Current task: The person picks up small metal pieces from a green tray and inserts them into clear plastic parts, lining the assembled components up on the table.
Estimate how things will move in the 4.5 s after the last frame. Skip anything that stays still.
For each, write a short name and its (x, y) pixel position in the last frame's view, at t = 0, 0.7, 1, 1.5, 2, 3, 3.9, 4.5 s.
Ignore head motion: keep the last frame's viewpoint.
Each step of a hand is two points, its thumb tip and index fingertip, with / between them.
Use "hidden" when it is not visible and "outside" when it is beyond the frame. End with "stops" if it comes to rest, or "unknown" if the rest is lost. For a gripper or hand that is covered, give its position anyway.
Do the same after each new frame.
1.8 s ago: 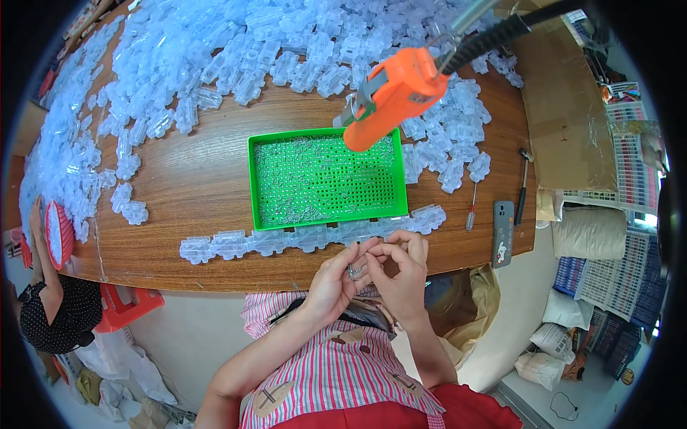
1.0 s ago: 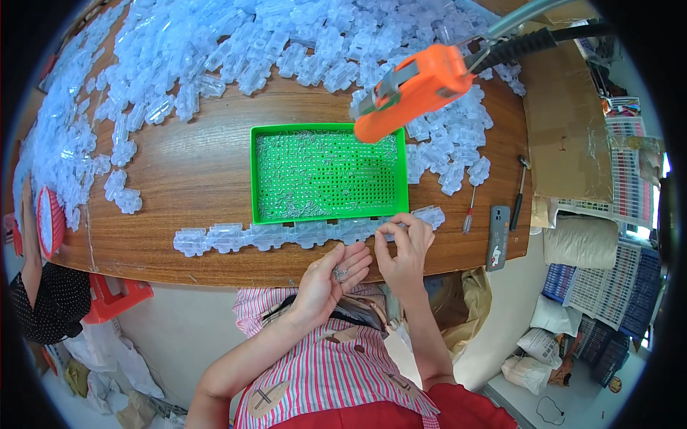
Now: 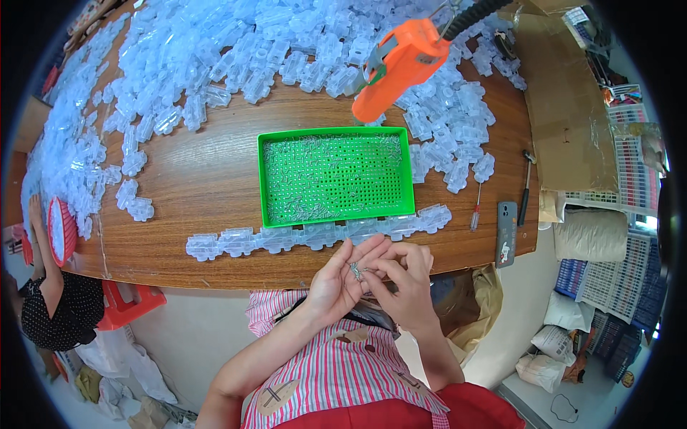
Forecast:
left hand: (345, 239)/(379, 237) (345, 239)/(379, 234) (359, 248)/(379, 252) (366, 253)/(377, 260) (350, 244)/(369, 257) (338, 240)/(372, 241) (347, 254)/(366, 257) (320, 243)/(343, 247)
right hand: (369, 276)/(372, 265) (368, 273)/(373, 265) (383, 266)/(388, 258) (378, 267)/(381, 259) (373, 244)/(377, 238) (367, 273)/(368, 264) (368, 265)/(371, 261) (351, 238)/(352, 232)

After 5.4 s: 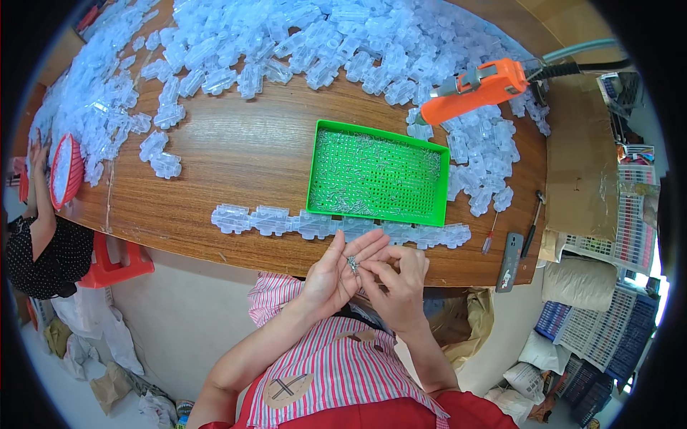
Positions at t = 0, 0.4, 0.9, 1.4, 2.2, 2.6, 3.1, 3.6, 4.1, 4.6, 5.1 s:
handful of small metal screws: (352, 264) (350, 265) hidden hidden hidden (293, 280) (307, 282) (321, 281) (334, 279) (332, 276) (336, 268)
left hand: (336, 229)/(377, 231) (335, 230)/(375, 235) (361, 253)/(369, 261) (338, 240)/(356, 254) (325, 245)/(342, 257) (290, 246)/(307, 256) (304, 250)/(320, 260) (337, 257)/(345, 262) (334, 245)/(353, 250) (332, 247)/(350, 249) (312, 232)/(360, 233)
right hand: (364, 271)/(369, 266) (361, 273)/(367, 265) (372, 266)/(376, 261) (368, 244)/(371, 239) (374, 252)/(376, 248) (353, 272)/(355, 264) (351, 271)/(355, 267) (353, 265)/(358, 257) (367, 245)/(370, 238) (367, 243)/(369, 237) (357, 272)/(356, 263)

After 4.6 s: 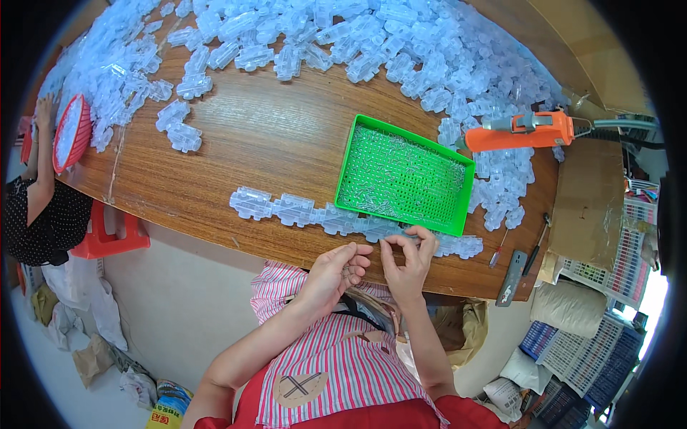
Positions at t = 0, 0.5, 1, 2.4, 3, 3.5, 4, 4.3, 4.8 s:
handful of small metal screws: (347, 273) (354, 266) (351, 262) hidden (353, 267) (346, 269) (345, 266) (344, 264) (343, 260)
left hand: (351, 245)/(368, 248) (335, 227)/(381, 234) (332, 225)/(374, 228) (339, 227)/(364, 248) (333, 223)/(383, 240) (347, 235)/(370, 246) (337, 225)/(359, 252) (335, 226)/(358, 253) (318, 216)/(372, 234)
right hand: (385, 245)/(389, 239) (375, 272)/(377, 264) (364, 266)/(367, 261) (373, 236)/(374, 229) (365, 269)/(369, 262) (370, 265)/(375, 259) (363, 234)/(367, 229) (362, 233)/(363, 227) (355, 260)/(358, 251)

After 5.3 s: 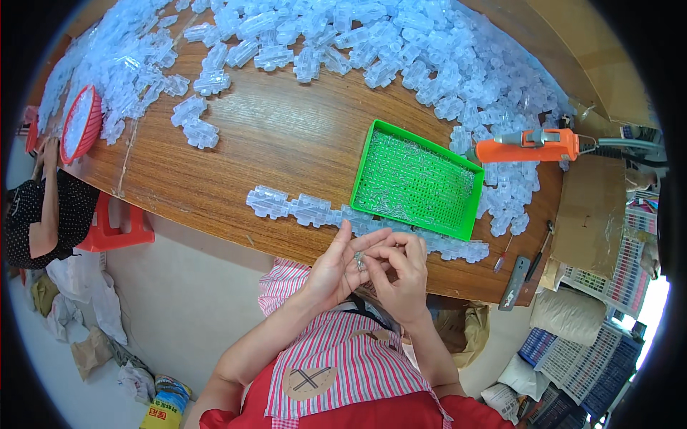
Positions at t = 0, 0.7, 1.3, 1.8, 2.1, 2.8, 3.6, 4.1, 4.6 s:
handful of small metal screws: (360, 262) hidden hidden (340, 263) (340, 260) (329, 270) (329, 260) (330, 255) (325, 256)
left hand: (340, 219)/(386, 232) (333, 232)/(353, 248) (332, 228)/(353, 247) (313, 219)/(369, 234) (314, 223)/(369, 231) (329, 233)/(353, 242) (301, 218)/(357, 226) (298, 223)/(355, 221) (309, 222)/(350, 224)
right hand: (367, 261)/(373, 253) (365, 239)/(367, 236) (364, 237)/(366, 232) (354, 263)/(355, 254) (347, 265)/(348, 255) (356, 227)/(358, 221) (357, 244)/(357, 235) (337, 261)/(336, 253) (338, 255)/(342, 248)

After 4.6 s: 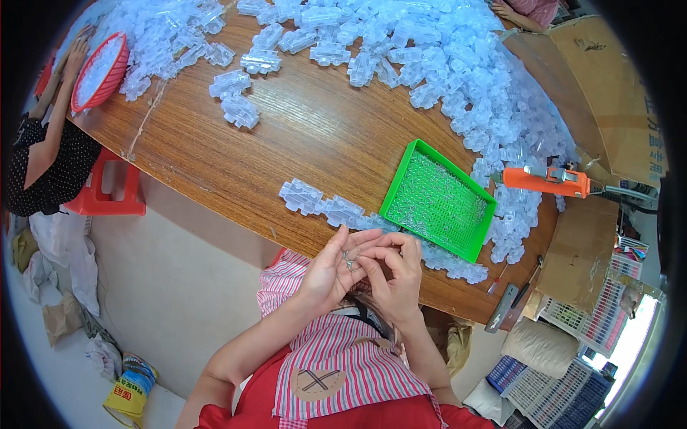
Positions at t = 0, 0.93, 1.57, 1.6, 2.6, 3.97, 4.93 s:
handful of small metal screws: (348, 260) (326, 263) hidden hidden (316, 265) (318, 261) (323, 255)
left hand: (340, 224)/(375, 232) (320, 227)/(351, 237) (320, 227)/(369, 236) (320, 228)/(369, 236) (309, 229)/(340, 236) (314, 229)/(341, 233) (281, 212)/(346, 213)
right hand: (363, 261)/(369, 254) (369, 231)/(371, 223) (346, 264)/(350, 257) (345, 264)/(350, 258) (353, 233)/(357, 226) (346, 220)/(349, 213) (337, 258)/(336, 248)

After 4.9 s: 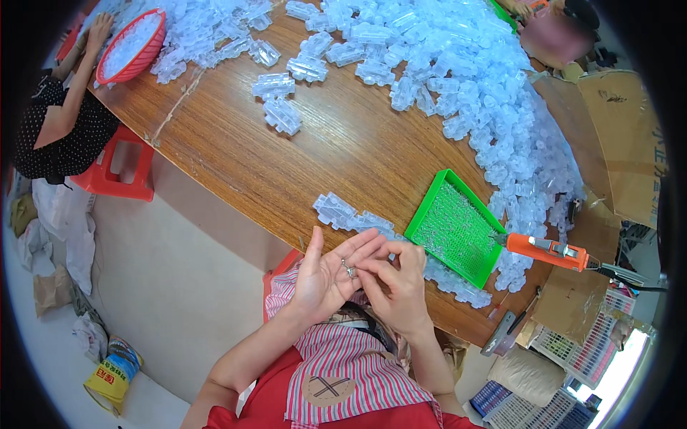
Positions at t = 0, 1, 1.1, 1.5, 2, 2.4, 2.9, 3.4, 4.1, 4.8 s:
handful of small metal screws: (348, 269) (342, 285) hidden hidden hidden hidden hidden (325, 267) (334, 263) hidden
left hand: (312, 223)/(373, 231) (356, 250)/(369, 262) (354, 249)/(364, 264) (352, 244)/(360, 257) (344, 246)/(351, 251) (338, 238)/(350, 247) (325, 226)/(348, 248) (318, 222)/(353, 242) (307, 221)/(365, 232) (326, 224)/(347, 243)
right hand: (363, 274)/(364, 265) (370, 274)/(375, 263) (367, 274)/(372, 263) (367, 265)/(373, 258) (360, 262)/(365, 251) (359, 245)/(363, 240) (356, 231)/(359, 225) (361, 236)/(362, 226) (340, 269)/(344, 261) (351, 231)/(354, 225)

